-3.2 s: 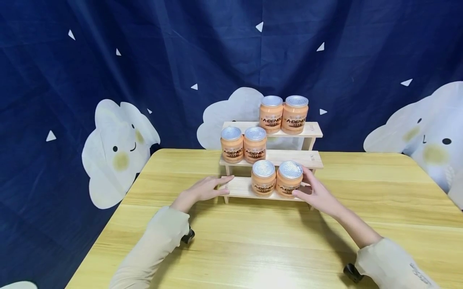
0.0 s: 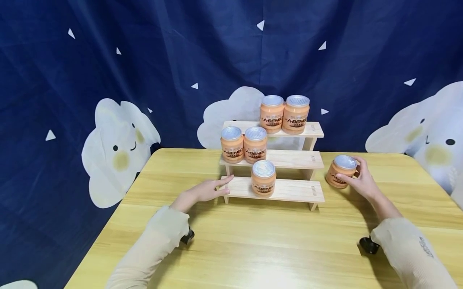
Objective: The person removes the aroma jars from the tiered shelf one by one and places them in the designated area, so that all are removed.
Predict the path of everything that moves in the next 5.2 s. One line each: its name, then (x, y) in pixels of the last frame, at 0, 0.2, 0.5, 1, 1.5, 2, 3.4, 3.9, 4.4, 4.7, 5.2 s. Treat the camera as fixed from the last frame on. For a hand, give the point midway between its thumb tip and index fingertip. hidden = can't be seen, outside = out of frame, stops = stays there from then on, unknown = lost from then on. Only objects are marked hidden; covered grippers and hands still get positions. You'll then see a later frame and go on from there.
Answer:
orange aroma jar with silver lid: (263, 178) (263, 178) (263, 178) (263, 178) (263, 178) (263, 178) (263, 178) (268, 180) (290, 181) (308, 179) (339, 180)
right hand: (346, 166) (346, 165) (346, 165) (359, 170) (347, 181) (314, 184) (263, 173) (268, 176) (291, 176) (311, 175) (343, 175)

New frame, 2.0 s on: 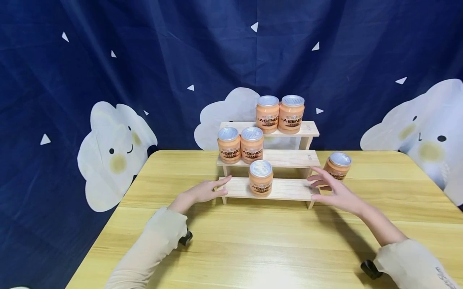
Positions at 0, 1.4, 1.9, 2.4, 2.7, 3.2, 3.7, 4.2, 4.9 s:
orange aroma jar with silver lid: (260, 178) (261, 178) (265, 179) (286, 180) (304, 178) (334, 178) (348, 182) (358, 183) (361, 175)
right hand: (311, 182) (260, 173) (265, 176) (288, 175) (308, 174) (339, 173) (353, 177) (363, 177) (369, 170)

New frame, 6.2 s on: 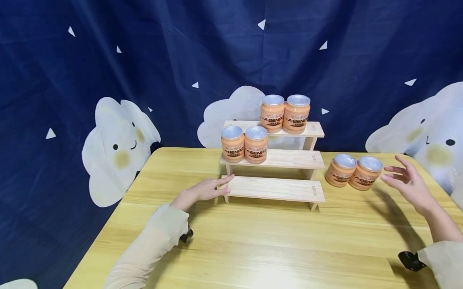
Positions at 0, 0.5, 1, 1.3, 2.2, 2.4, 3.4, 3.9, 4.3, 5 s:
orange aroma jar with silver lid: (255, 144) (255, 144) (255, 144) (255, 144) (256, 145) (256, 145) (329, 157) (390, 168) (408, 174) (392, 180)
right hand: (390, 166) (352, 156) (300, 153) (279, 148) (256, 138) (257, 139) (335, 153) (397, 163) (416, 169) (399, 175)

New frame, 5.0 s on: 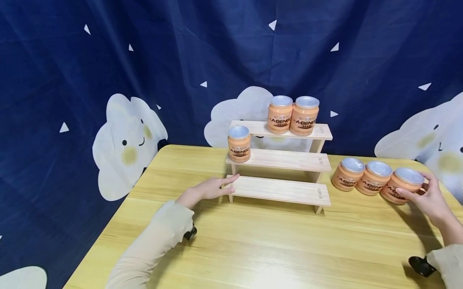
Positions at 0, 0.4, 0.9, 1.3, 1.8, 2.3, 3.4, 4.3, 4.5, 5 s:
right hand: (410, 181) (408, 176) (417, 176) (429, 170) (391, 152) (350, 141) (270, 142) (243, 137) stops

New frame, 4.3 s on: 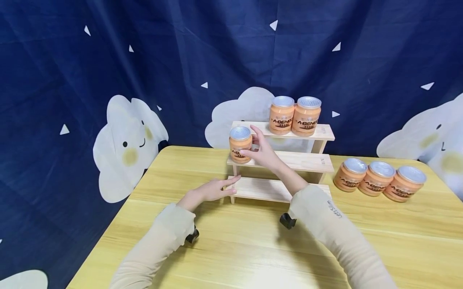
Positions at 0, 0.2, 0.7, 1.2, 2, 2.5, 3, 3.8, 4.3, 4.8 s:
orange aroma jar with silver lid: (240, 144) (241, 145) (244, 147) (271, 153) (359, 165) (364, 188) (359, 196) stops
right hand: (244, 138) (242, 138) (245, 141) (275, 147) (364, 161) (368, 182) (362, 192) (365, 192) (380, 185) (375, 156)

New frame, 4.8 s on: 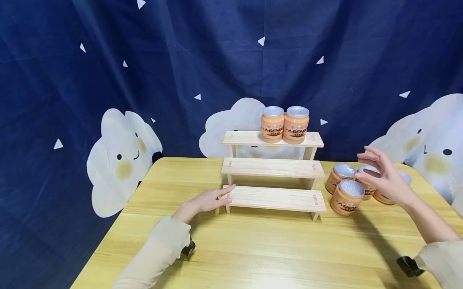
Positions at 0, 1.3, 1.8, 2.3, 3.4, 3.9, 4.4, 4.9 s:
orange aroma jar with silver lid: (295, 125) (295, 125) (295, 125) (303, 130) (370, 164) (391, 180) (388, 193) (378, 202)
right hand: (361, 160) (304, 118) (300, 117) (308, 123) (379, 159) (402, 174) (395, 187) (383, 196)

